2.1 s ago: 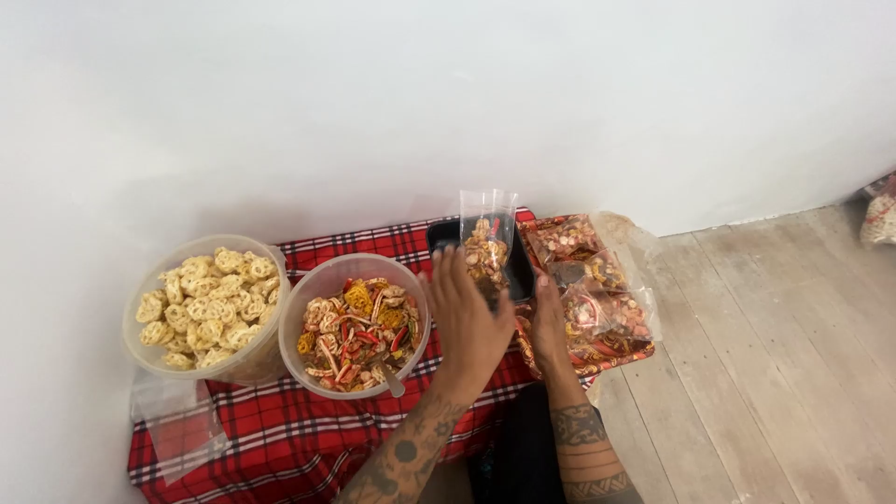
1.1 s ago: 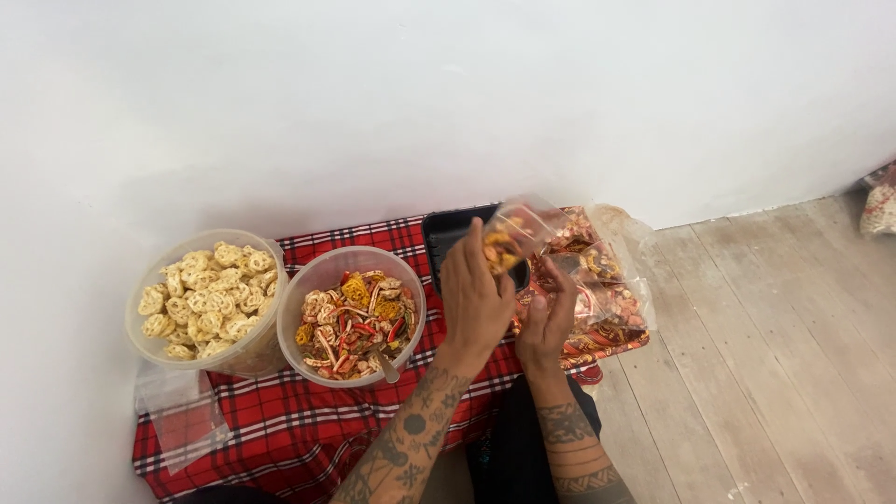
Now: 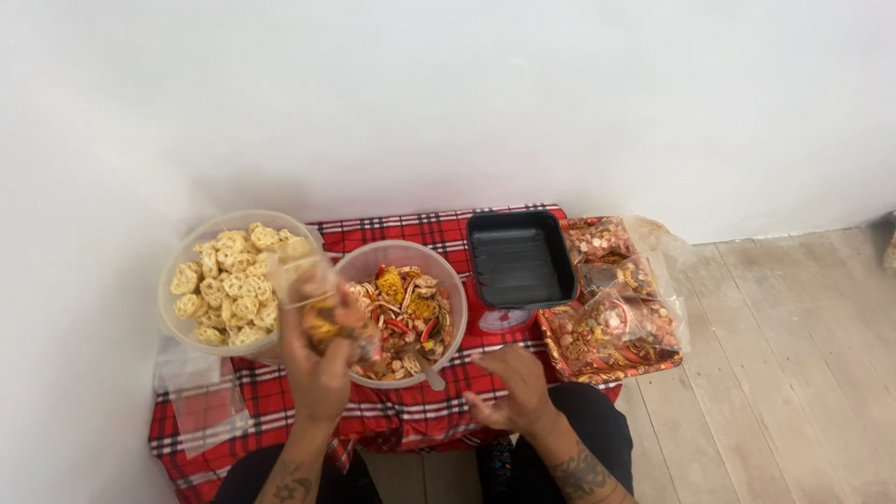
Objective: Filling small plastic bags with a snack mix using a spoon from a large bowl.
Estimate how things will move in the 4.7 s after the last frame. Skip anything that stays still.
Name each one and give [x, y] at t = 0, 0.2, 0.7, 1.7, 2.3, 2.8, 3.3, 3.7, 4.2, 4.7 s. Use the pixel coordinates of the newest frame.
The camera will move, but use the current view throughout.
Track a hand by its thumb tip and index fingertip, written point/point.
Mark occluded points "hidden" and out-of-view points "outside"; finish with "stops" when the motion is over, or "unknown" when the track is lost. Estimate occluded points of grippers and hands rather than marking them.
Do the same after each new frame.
small clear bag of snack mix: [325, 308] [284, 320] [282, 325] [323, 324] [353, 324] [354, 327] [353, 330] [354, 331] [347, 322] [341, 321]
metal spoon: [428, 371] [428, 371] [436, 306] [431, 318] [507, 281] [449, 290] [427, 299] [411, 317] [440, 304] [423, 322]
left hand: [351, 332]/[320, 271] [306, 349]/[262, 287] [331, 344]/[279, 301] [356, 345]/[308, 290] [372, 349]/[331, 288] [380, 355]/[340, 293] [378, 357]/[337, 293] [379, 358]/[341, 296] [369, 351]/[332, 293] [366, 348]/[328, 292]
right hand: [465, 387]/[476, 359] [423, 389]/[427, 356] [442, 308]/[441, 298] [446, 318]/[439, 304] [547, 280]/[535, 272] [481, 280]/[468, 275] [454, 308]/[441, 295] [449, 319]/[435, 311] [458, 312]/[449, 302] [419, 327]/[420, 316]

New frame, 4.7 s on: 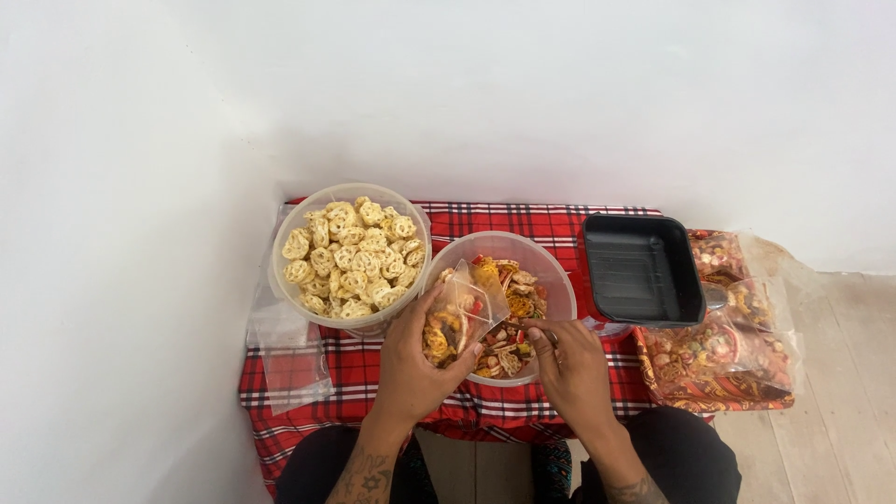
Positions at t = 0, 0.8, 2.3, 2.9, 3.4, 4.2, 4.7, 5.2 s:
metal spoon: [524, 328] [573, 313] [499, 302] [517, 280] [536, 277] [563, 247] [521, 288] [521, 285]
right hand: [528, 335]/[527, 323] [617, 312]/[603, 300] [540, 285]/[530, 283] [541, 268]/[530, 265] [570, 271]/[551, 271] [613, 235]/[577, 240] [516, 287]/[515, 283] [512, 280]/[511, 284]

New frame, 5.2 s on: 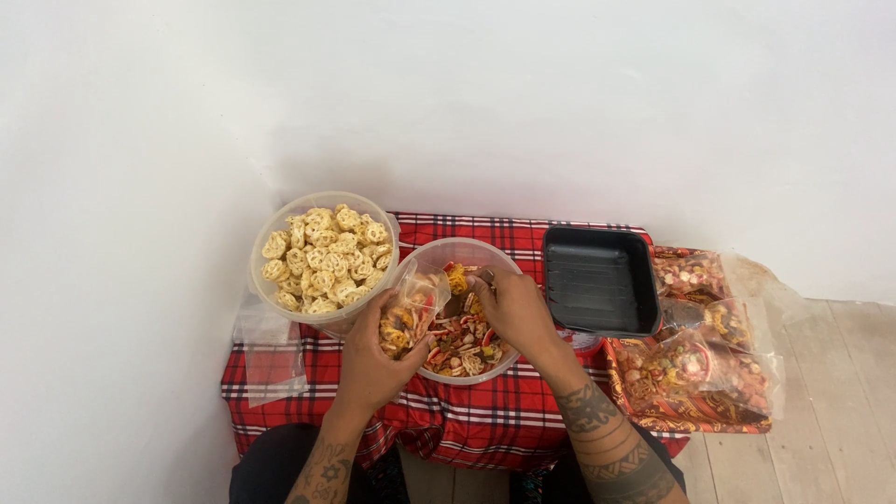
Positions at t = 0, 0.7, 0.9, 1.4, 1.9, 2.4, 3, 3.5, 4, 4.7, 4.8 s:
metal spoon: [479, 287] [492, 270] [522, 249] [464, 286] [471, 278] [483, 292] [481, 291] [491, 279] [522, 263] [472, 295] [476, 289]
right hand: [468, 281]/[472, 286] [513, 252]/[505, 257] [558, 231]/[545, 238] [494, 287]/[486, 279] [508, 276]/[498, 273] [490, 276]/[501, 279] [476, 290]/[483, 309] [507, 264]/[503, 266] [554, 241]/[541, 250] [481, 294]/[479, 294] [496, 284]/[489, 281]

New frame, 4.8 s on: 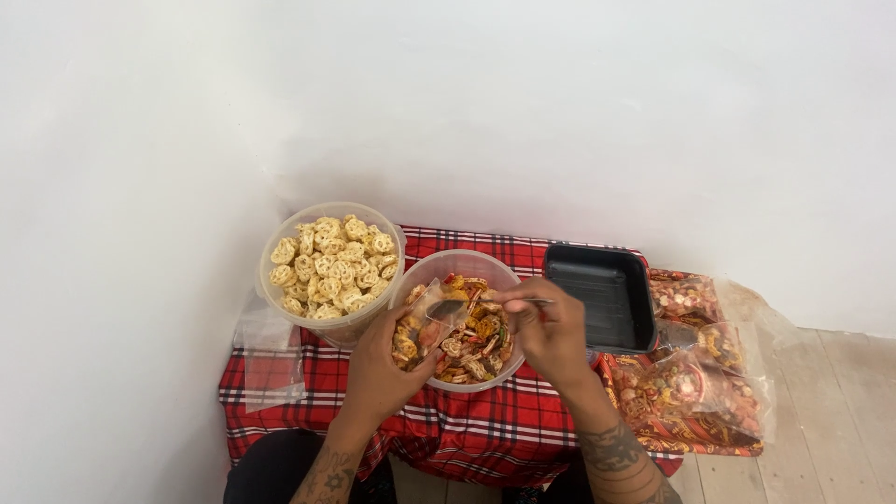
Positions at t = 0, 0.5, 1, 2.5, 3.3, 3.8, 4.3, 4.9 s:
small clear bag of snack mix: [421, 329] [421, 327] [386, 328] [392, 336] [574, 284] [569, 281] [587, 282] [585, 280]
metal spoon: [484, 304] [501, 293] [518, 275] [492, 355] stops
left hand: [436, 357]/[409, 310] [435, 357]/[408, 308] [412, 345]/[390, 312] [378, 321]/[399, 298] [568, 276]/[575, 255] [584, 293]/[519, 252] [556, 282]/[499, 260] [569, 282]/[516, 261]
right hand: [504, 300]/[497, 297] [515, 293]/[512, 292] [565, 279]/[545, 273] [536, 315]/[539, 309] [580, 318]/[603, 261] [615, 283]/[621, 248] [653, 257]/[616, 242] [607, 271]/[608, 249]

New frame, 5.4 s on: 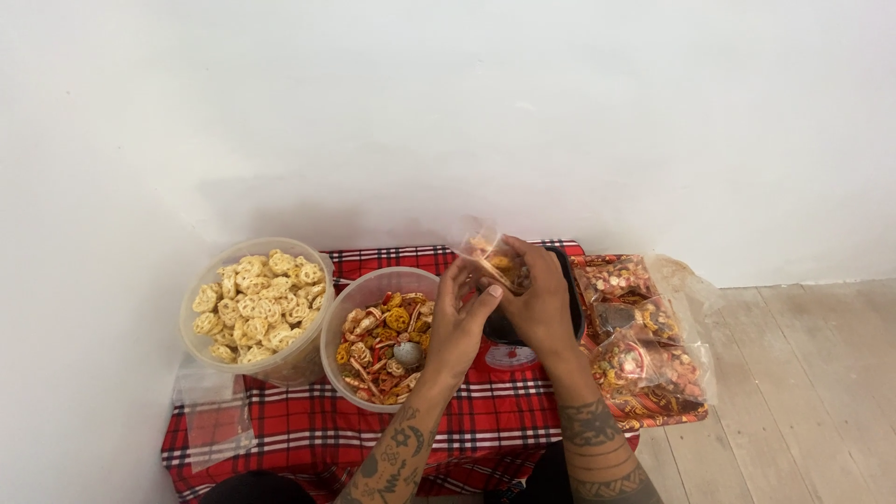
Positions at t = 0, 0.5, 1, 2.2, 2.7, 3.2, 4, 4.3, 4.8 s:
small clear bag of snack mix: [491, 259] [318, 306] [313, 342] [343, 344] [341, 341] [351, 348] stops
metal spoon: [419, 358] [419, 358] [414, 330] [404, 319] [399, 322] [442, 282] [400, 310] [399, 316] [414, 301]
left hand: [503, 293]/[465, 258] [370, 320]/[338, 292] [351, 356]/[318, 348] [358, 371]/[326, 332] [356, 369]/[320, 332] [359, 377]/[332, 339] [365, 380]/[333, 332] stops
right hand: [490, 284]/[504, 238] [417, 365]/[413, 313] [434, 347]/[429, 323] [415, 306]/[421, 305] [404, 315]/[405, 306] [472, 263]/[466, 260] [428, 302]/[424, 296] [423, 309]/[418, 306] [454, 284]/[444, 288]

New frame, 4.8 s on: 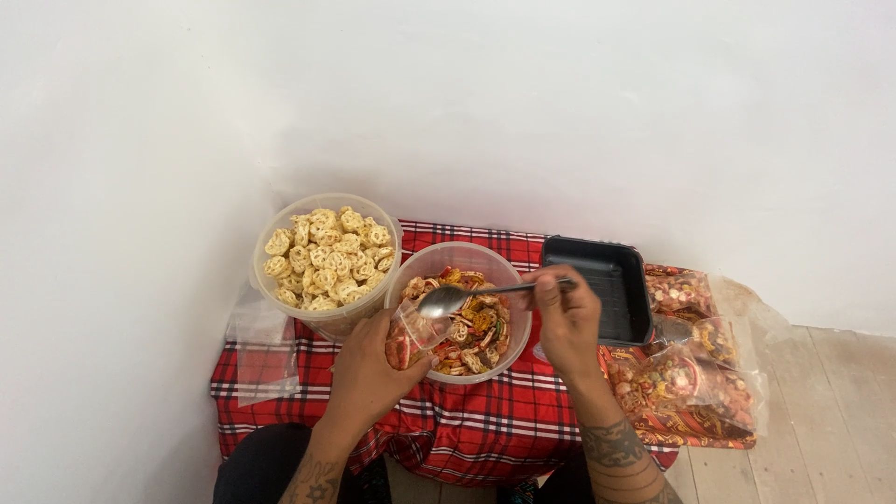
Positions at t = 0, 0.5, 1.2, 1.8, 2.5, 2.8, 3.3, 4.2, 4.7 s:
metal spoon: [496, 291] [483, 302] [480, 305] [524, 276] [475, 309] [482, 303] [485, 296] [471, 310] [501, 295]
right hand: [540, 280]/[526, 282] [492, 295]/[495, 292] [493, 294]/[491, 304] [560, 263]/[547, 267] [509, 301]/[496, 300] [513, 296]/[500, 294] [519, 294]/[508, 290] [475, 308]/[475, 306] [523, 278]/[517, 282]

